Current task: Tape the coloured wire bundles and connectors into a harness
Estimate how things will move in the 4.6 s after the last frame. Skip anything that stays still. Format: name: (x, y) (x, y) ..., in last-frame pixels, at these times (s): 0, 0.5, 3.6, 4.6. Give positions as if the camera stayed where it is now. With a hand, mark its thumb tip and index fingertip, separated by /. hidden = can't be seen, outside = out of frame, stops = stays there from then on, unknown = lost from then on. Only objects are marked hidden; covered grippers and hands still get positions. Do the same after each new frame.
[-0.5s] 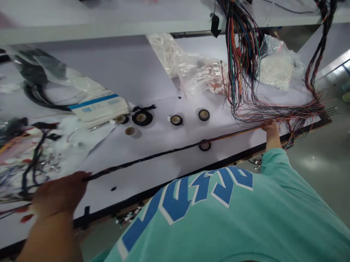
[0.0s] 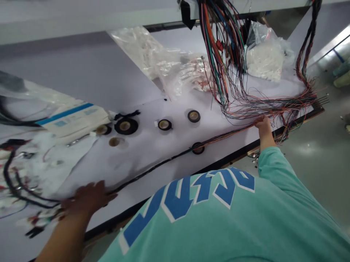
coloured wire harness bundle: (191, 148) (223, 133) (231, 127) (232, 129)
black tape roll: (198, 148) hidden (252, 126) (255, 126)
right hand: (262, 115)/(264, 119) (263, 115)/(263, 120) (251, 128)/(252, 129) (261, 128)/(261, 126)

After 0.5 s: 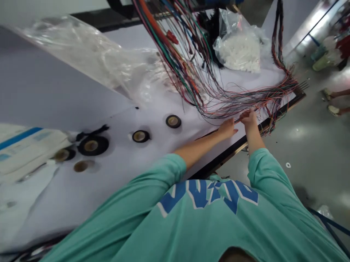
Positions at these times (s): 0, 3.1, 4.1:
coloured wire harness bundle: (211, 133) (217, 125) (219, 128)
left hand: (234, 131)/(234, 123) (237, 115)/(237, 118) (235, 122)/(238, 120)
right hand: (249, 108)/(250, 113) (239, 124)/(240, 125) (248, 122)/(248, 120)

